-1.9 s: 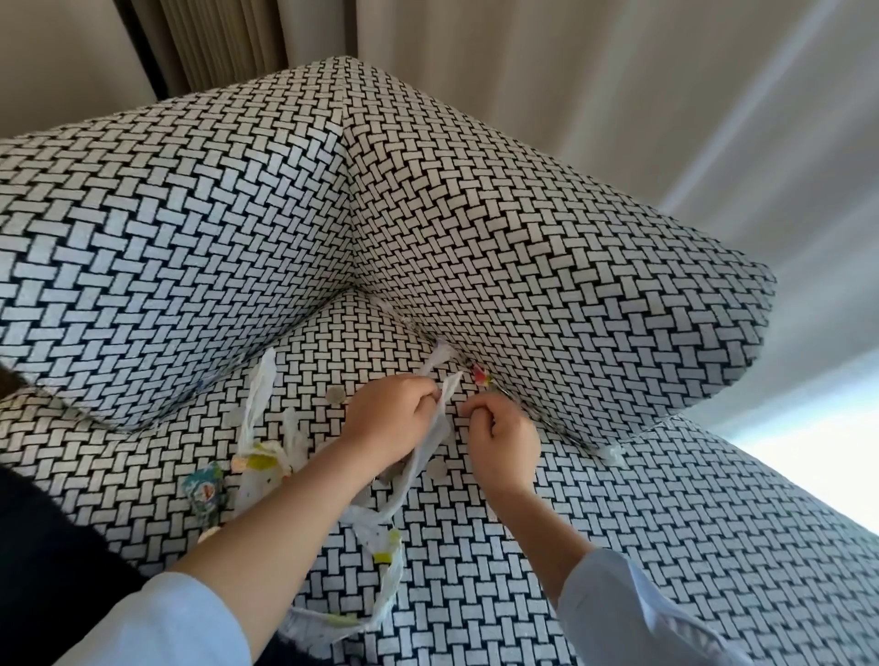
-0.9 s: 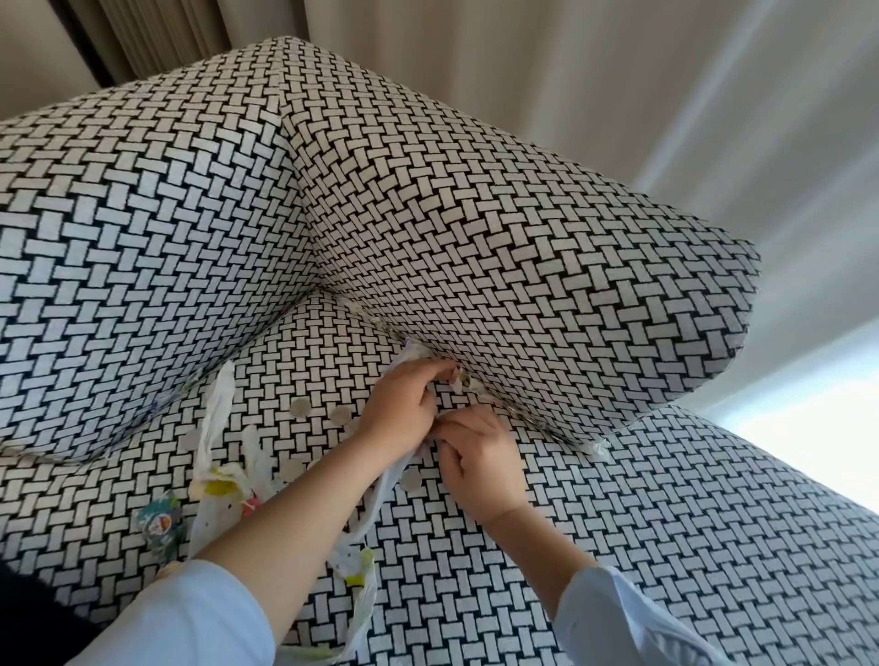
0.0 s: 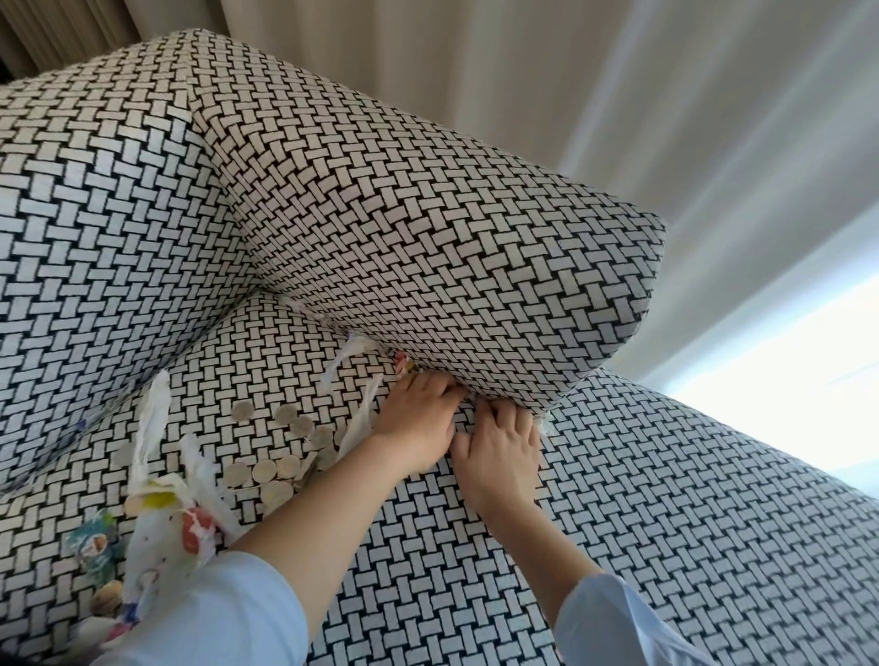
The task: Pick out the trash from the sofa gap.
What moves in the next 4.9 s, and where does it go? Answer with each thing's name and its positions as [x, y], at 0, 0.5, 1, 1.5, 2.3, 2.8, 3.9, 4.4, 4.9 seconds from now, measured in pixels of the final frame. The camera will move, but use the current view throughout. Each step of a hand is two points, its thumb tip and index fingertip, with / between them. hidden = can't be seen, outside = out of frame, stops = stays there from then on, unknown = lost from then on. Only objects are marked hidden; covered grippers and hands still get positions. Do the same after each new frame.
left hand: [453, 410]/[469, 378] [450, 420]/[471, 402] [463, 421]/[482, 408] [478, 421]/[482, 392] [480, 422]/[495, 396] [489, 425]/[489, 401] [492, 417]/[490, 407] [488, 416]/[499, 404] [486, 411]/[494, 400]
right hand: [467, 428]/[481, 400] [468, 436]/[475, 412] [514, 447]/[504, 428] [505, 431]/[511, 433] [506, 422]/[516, 424] [510, 429]/[511, 430] [503, 426]/[488, 445] [500, 420]/[493, 430] [492, 417]/[494, 423]

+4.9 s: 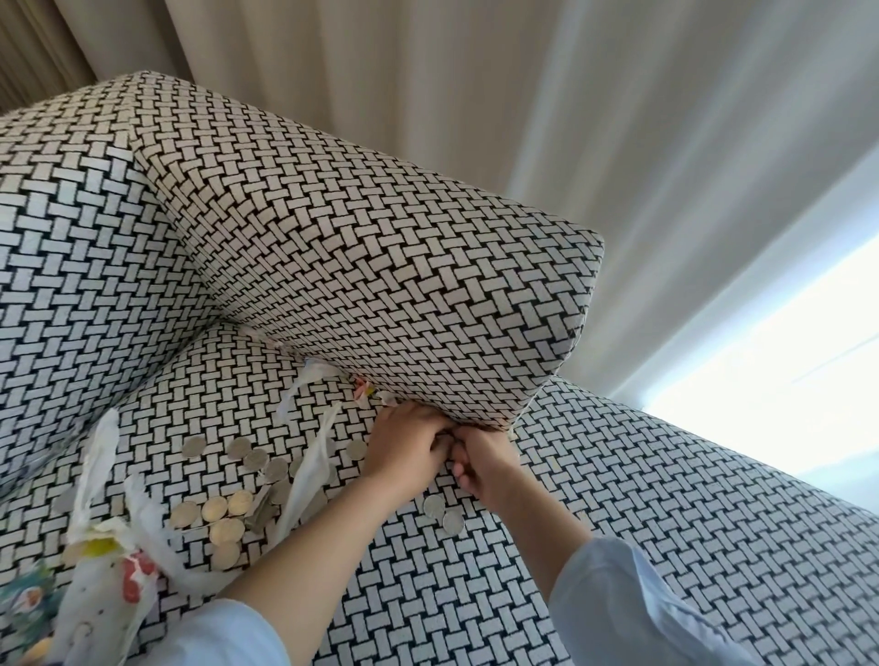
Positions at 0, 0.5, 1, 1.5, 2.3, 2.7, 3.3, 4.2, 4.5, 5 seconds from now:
translucent plastic bag with yellow and green print: hidden hidden hidden hidden [429, 433] [417, 436] [421, 456] [415, 613] stops
left hand: [448, 433]/[457, 421] [401, 455]/[446, 445] [413, 442]/[444, 433] [405, 412]/[427, 406] [415, 433]/[437, 404] [401, 447]/[415, 440] [403, 433]/[399, 460] [390, 445]/[413, 470] [445, 447]/[468, 470] [502, 444]/[498, 449]
right hand: [456, 438]/[455, 445] [455, 455]/[440, 462] [481, 458]/[460, 449] [438, 425]/[435, 448] [444, 427]/[430, 452] [424, 449]/[413, 467] [461, 453]/[440, 462] [433, 469]/[427, 489] [514, 442]/[509, 461] [502, 455]/[506, 428]

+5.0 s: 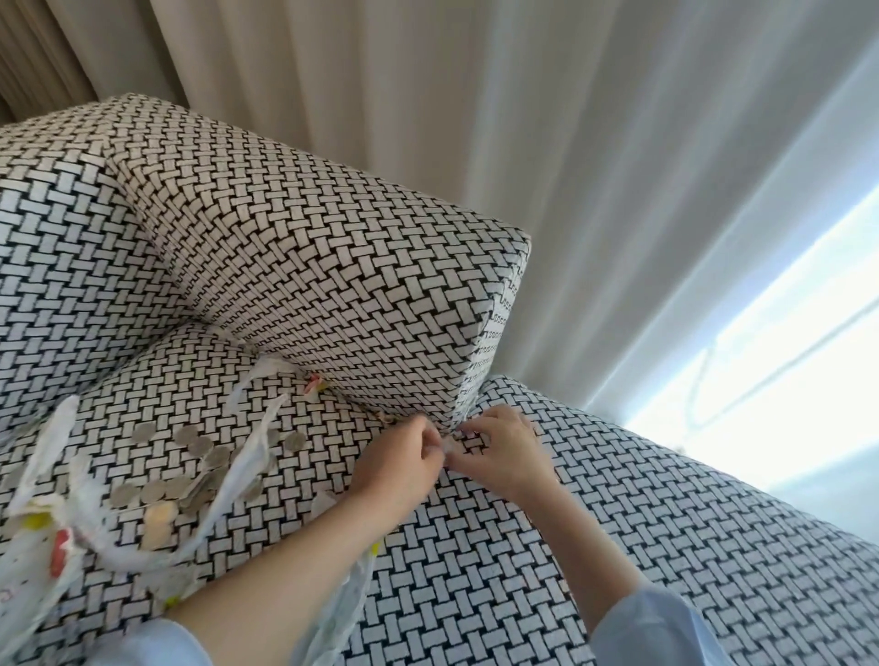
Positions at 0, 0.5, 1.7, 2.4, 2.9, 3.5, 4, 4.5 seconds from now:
twisted white plastic scrap: [452, 446] [455, 433] [468, 451] [437, 547] stops
left hand: [442, 440]/[438, 445] [416, 440]/[439, 433] [465, 457]/[472, 435] [460, 480]/[464, 461] [452, 438]/[456, 452] [450, 436]/[449, 455] [454, 436]/[452, 457] [442, 432]/[448, 456]
right hand: [441, 450]/[454, 428] [464, 425]/[459, 431] [481, 444]/[476, 447] [471, 419]/[476, 392] [454, 413]/[470, 373] [468, 400]/[470, 380] [478, 391]/[476, 396] [476, 415]/[474, 439]

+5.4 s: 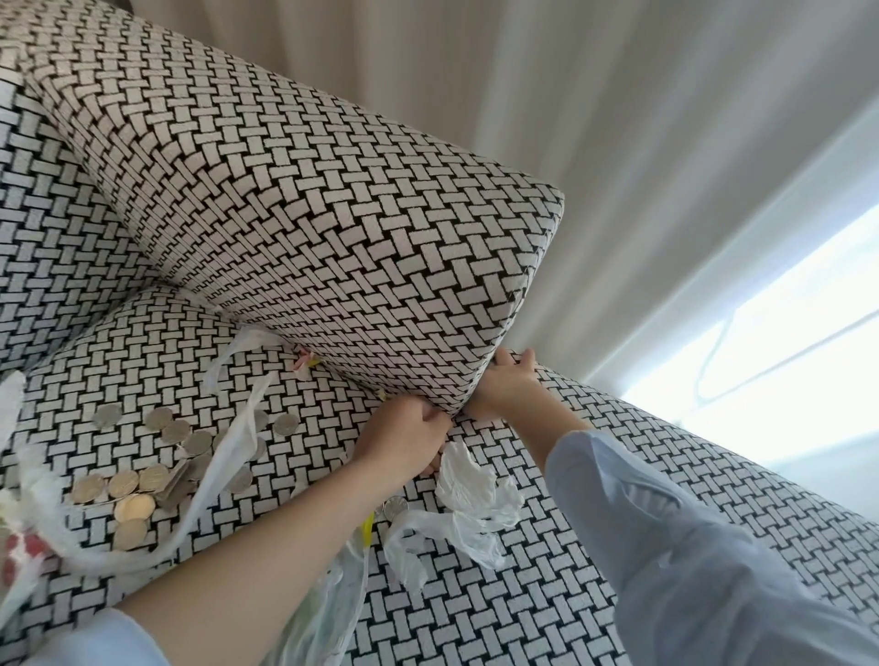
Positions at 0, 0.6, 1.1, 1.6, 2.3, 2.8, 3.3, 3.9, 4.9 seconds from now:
left hand: [443, 418]/[442, 441] [425, 423]/[419, 412] [429, 426]/[422, 421] [436, 429]/[419, 407] [348, 431]/[368, 432] [339, 395]/[352, 379] [332, 383]/[355, 364] [306, 395]/[349, 356] [261, 341]/[277, 317]
right hand: [462, 399]/[454, 353] [447, 414]/[461, 373] [461, 400]/[460, 357] [469, 405]/[466, 352] [411, 435]/[401, 411] [363, 384]/[371, 401] [381, 376]/[385, 412] [358, 408]/[332, 401] [302, 363]/[317, 391]

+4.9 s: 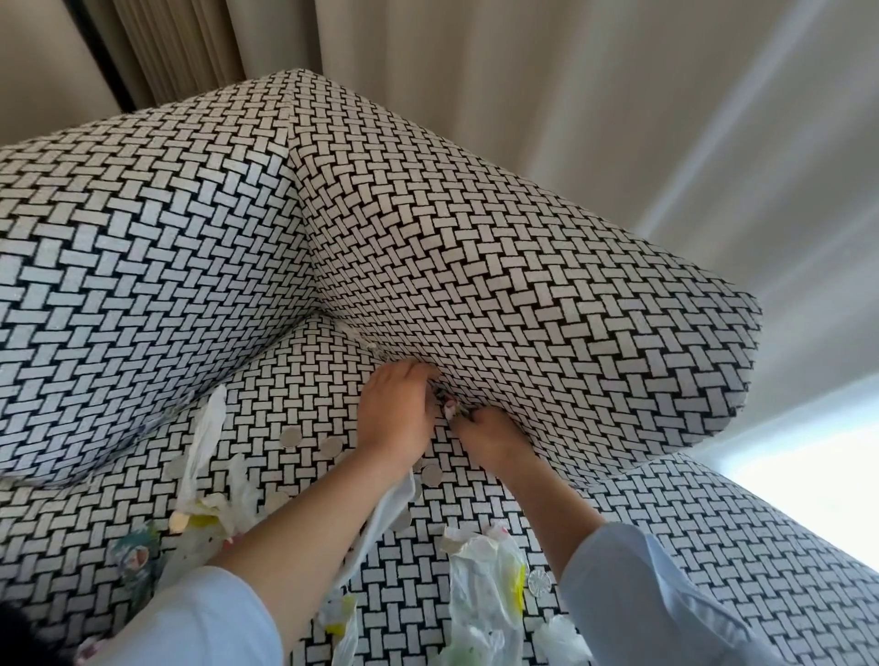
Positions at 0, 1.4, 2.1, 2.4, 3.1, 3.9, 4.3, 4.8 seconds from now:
white wrapper with red, blue and green print: [450, 406] [451, 406] [431, 444] [450, 525] stops
left hand: [421, 386]/[433, 365] [441, 400]/[440, 393] [405, 437]/[414, 434] [404, 428]/[415, 437] [424, 395]/[424, 362] [430, 393]/[424, 379] [425, 389]/[431, 375] [419, 388]/[424, 377]
right hand: [450, 410]/[464, 440] [458, 403]/[448, 419] [440, 432]/[422, 465] [486, 430]/[468, 438] [443, 428]/[453, 435] [444, 432]/[446, 421] [433, 423]/[414, 414] [430, 413]/[428, 416]

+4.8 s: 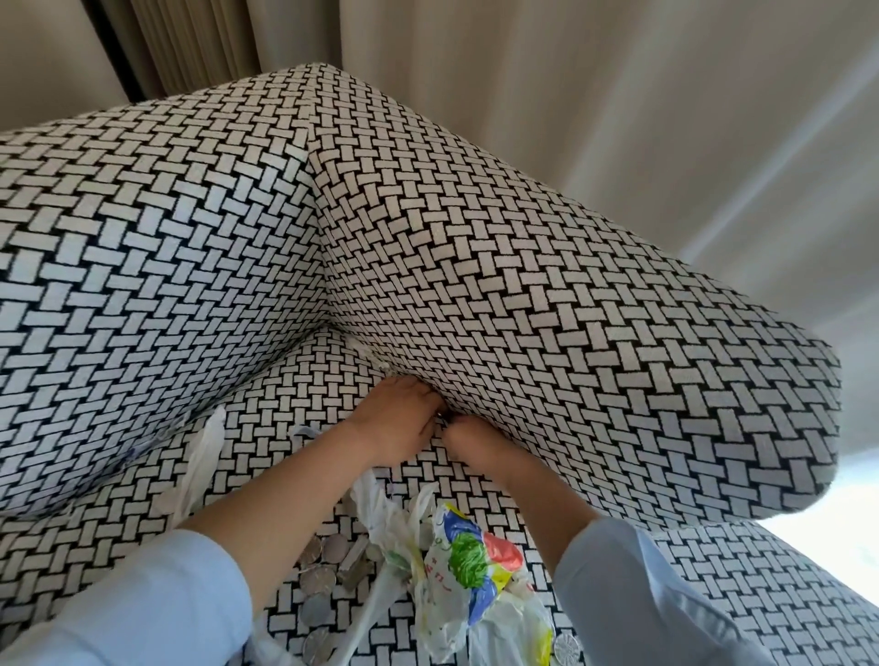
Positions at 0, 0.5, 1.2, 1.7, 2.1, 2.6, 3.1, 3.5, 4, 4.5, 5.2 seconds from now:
brown and white crumpled scrap: hidden hidden hidden hidden hidden [427, 395] [416, 456] [436, 600] stops
left hand: [435, 416]/[440, 402] [436, 413]/[440, 399] [433, 417]/[442, 407] [427, 400]/[415, 424] [423, 395]/[418, 382] [417, 407]/[416, 406] [387, 436]/[418, 431] [367, 457]/[386, 483] [466, 446]/[476, 415] [477, 435]/[462, 437] [477, 436]/[464, 451]
right hand: [445, 443]/[444, 448] [442, 436]/[435, 443] [451, 448]/[428, 403] [449, 447]/[430, 405] [452, 449]/[435, 401] [453, 452]/[431, 399] [440, 474]/[408, 473] [426, 517]/[393, 534] [502, 496]/[506, 470] [489, 479]/[483, 488] [489, 476]/[483, 482]

